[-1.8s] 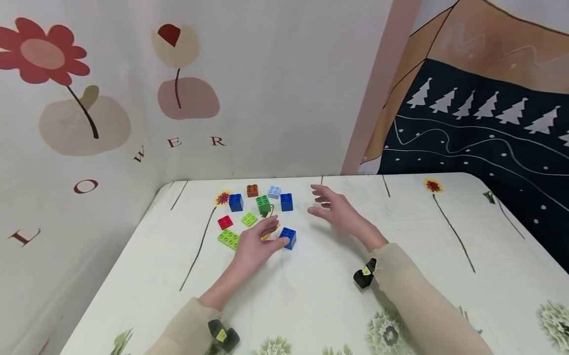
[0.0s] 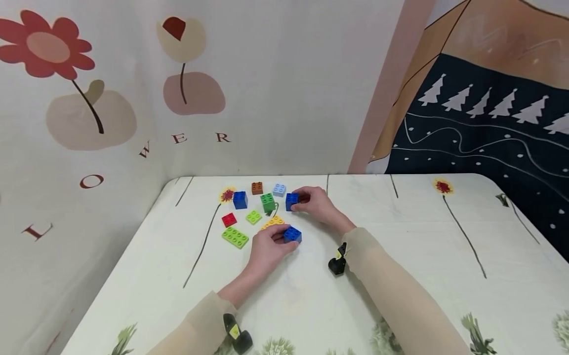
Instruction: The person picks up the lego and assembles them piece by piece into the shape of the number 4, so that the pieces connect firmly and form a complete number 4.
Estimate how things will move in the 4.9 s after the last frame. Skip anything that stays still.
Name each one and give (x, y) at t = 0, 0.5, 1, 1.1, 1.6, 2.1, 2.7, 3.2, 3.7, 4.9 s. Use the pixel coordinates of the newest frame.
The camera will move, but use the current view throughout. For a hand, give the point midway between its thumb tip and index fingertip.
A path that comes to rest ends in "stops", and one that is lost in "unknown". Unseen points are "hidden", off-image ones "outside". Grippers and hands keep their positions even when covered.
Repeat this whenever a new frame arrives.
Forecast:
blue square lego brick: (293, 236) (293, 236) (295, 235) (295, 234) (295, 231) (317, 223) (331, 221) (335, 222) stops
blue square lego brick: (292, 202) (301, 208) (316, 218) (320, 222) (339, 235) (340, 234) (338, 234) stops
left hand: (287, 235) (287, 235) (288, 234) (288, 234) (287, 230) (309, 222) (324, 220) (326, 221) (328, 219) (334, 221)
right hand: (284, 201) (292, 208) (308, 218) (312, 220) (331, 234) stops

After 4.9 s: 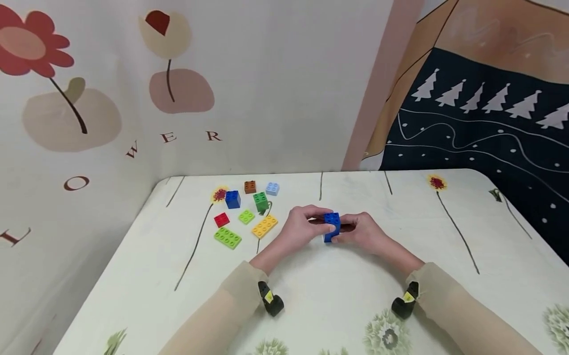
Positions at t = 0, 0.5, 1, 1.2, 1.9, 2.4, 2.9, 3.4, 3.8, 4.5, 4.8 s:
long yellow lego plate: (264, 227) (264, 227) (264, 227) (264, 227) (264, 227) (264, 227) (264, 227) (266, 224) (267, 224) (275, 222) (289, 219)
left hand: (327, 220) (329, 220) (329, 221) (327, 221) (270, 203) (254, 212) (263, 223) (262, 223) (264, 223) (271, 221) (286, 218)

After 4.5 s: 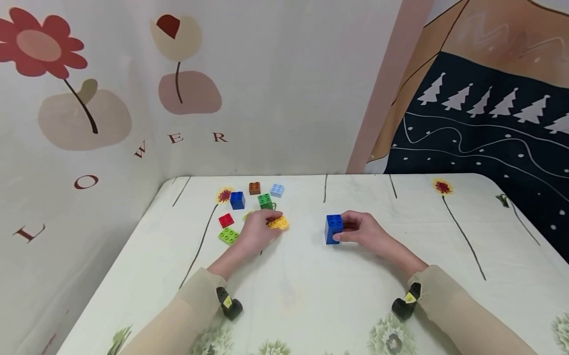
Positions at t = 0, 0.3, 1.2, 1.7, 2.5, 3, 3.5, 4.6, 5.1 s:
long yellow lego plate: (279, 223) (292, 220) (325, 217) stops
left hand: (275, 222) (290, 219) (323, 218) (326, 219) (327, 221) (327, 221) (313, 217) (230, 225) (221, 231)
right hand: (327, 231) (327, 230) (326, 229) (326, 229) (326, 230) (326, 230) (325, 229) (329, 219) (328, 220)

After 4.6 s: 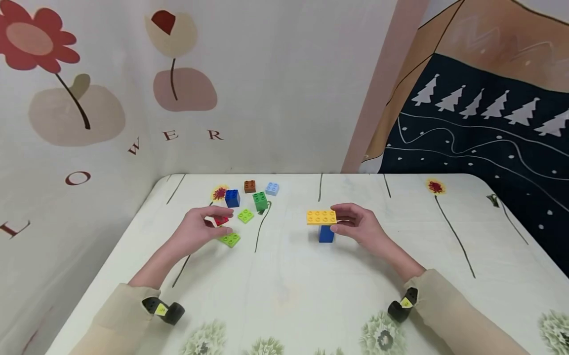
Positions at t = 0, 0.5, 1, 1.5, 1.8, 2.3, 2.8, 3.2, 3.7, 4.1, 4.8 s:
long lime green lego plate: (229, 239) (229, 239) (229, 239) (227, 236) (228, 235) (226, 236) (229, 237) (234, 235) (250, 230) (263, 227) (295, 216)
left hand: (225, 223) (215, 229) (214, 232) (216, 228) (218, 229) (224, 237) (224, 239) (230, 237) (246, 232) (259, 229) (291, 218)

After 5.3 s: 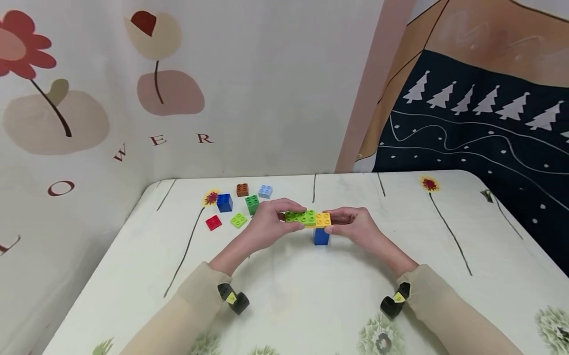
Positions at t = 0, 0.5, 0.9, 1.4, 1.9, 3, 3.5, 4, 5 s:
small red lego plate: (213, 223) (213, 223) (213, 223) (213, 223) (213, 223) (213, 223) (213, 222) (213, 221) (249, 223)
left hand: (297, 218) (298, 219) (298, 220) (298, 218) (275, 217) (204, 217) (206, 219) (205, 219) (243, 220)

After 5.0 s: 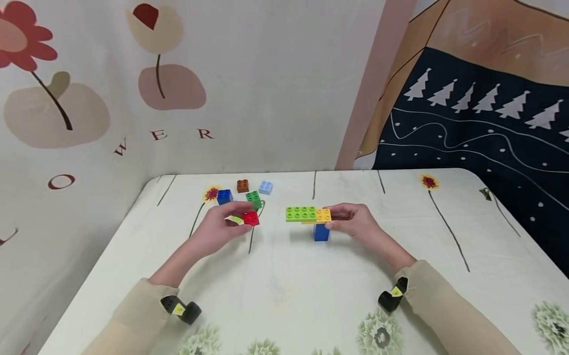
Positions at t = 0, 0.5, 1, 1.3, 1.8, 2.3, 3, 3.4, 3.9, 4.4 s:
small red lego plate: (251, 218) (277, 223) (291, 223) stops
left hand: (244, 216) (270, 220) (284, 216) (287, 216) (288, 216) (290, 210) stops

